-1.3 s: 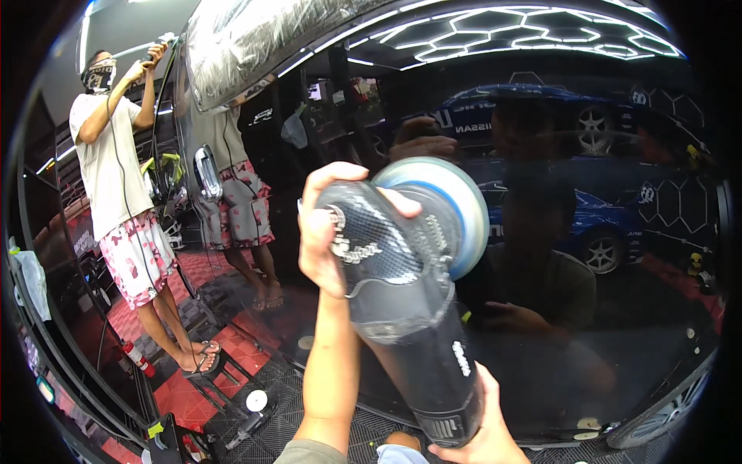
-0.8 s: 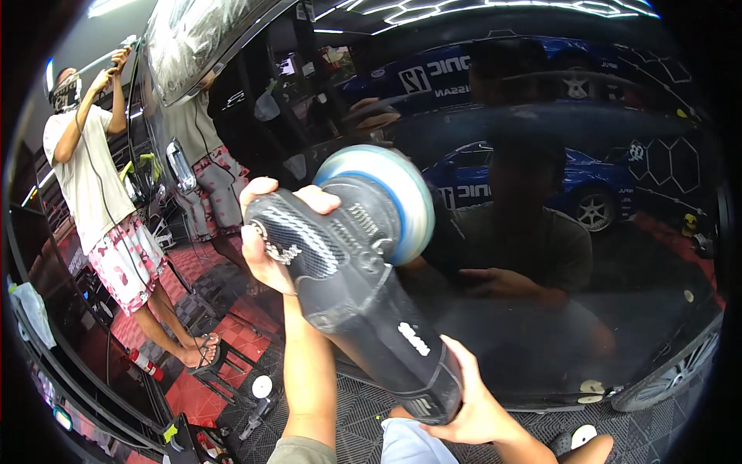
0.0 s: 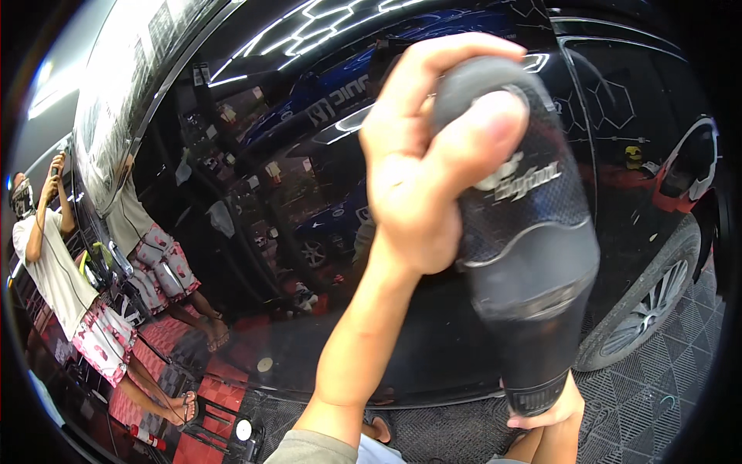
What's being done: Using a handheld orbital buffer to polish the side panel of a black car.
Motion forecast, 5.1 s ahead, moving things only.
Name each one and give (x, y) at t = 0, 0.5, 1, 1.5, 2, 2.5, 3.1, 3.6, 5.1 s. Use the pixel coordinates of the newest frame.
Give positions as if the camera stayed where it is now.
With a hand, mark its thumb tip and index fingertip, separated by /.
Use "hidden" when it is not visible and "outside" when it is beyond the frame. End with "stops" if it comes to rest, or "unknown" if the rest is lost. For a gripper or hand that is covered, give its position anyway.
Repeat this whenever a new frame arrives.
black orbital polisher with blue pad: (524, 238) (593, 275) (350, 322) (235, 337) (252, 321) (268, 311) (331, 284) (534, 245) (300, 314)
left hand: (510, 118)/(506, 61) (637, 180)/(614, 137) (262, 338)/(271, 271) (165, 334)/(166, 296) (168, 317)/(168, 269) (166, 297)/(179, 231) (208, 245)/(244, 158) (518, 158)/(512, 105) (189, 321)/(182, 275)
right hand: (511, 428)/(531, 338) (528, 424)/(524, 379) (410, 440)/(428, 367) (324, 423)/(313, 363) (349, 431)/(347, 357) (374, 435)/(380, 347) (416, 436)/(439, 335) (516, 409)/(517, 388) (382, 426)/(384, 377)

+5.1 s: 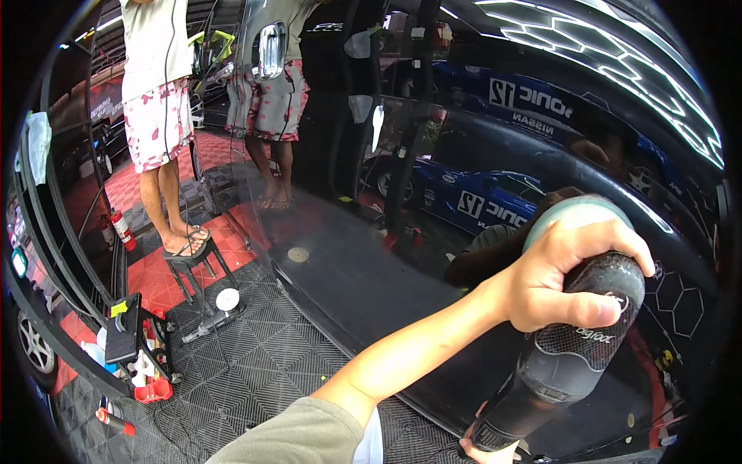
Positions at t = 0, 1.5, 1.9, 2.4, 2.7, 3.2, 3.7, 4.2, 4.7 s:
black orbital polisher with blue pad: (568, 342) (381, 215) (408, 220) (458, 240) (488, 260) (520, 286) (594, 313) (667, 359) (693, 369)
left hand: (602, 329)/(639, 273) (313, 123)/(365, 92) (341, 114)/(401, 81) (412, 126)/(454, 80) (500, 139)/(504, 103) (586, 171)/(578, 183) (684, 222)/(684, 214) unknown
right hand: (460, 444)/(498, 405) (360, 368)/(419, 302) (376, 382)/(441, 315) (398, 400)/(465, 332) (416, 409)/(480, 343) (433, 424)/(491, 355) (461, 449)/(521, 378) outside/(583, 403) outside/(622, 415)

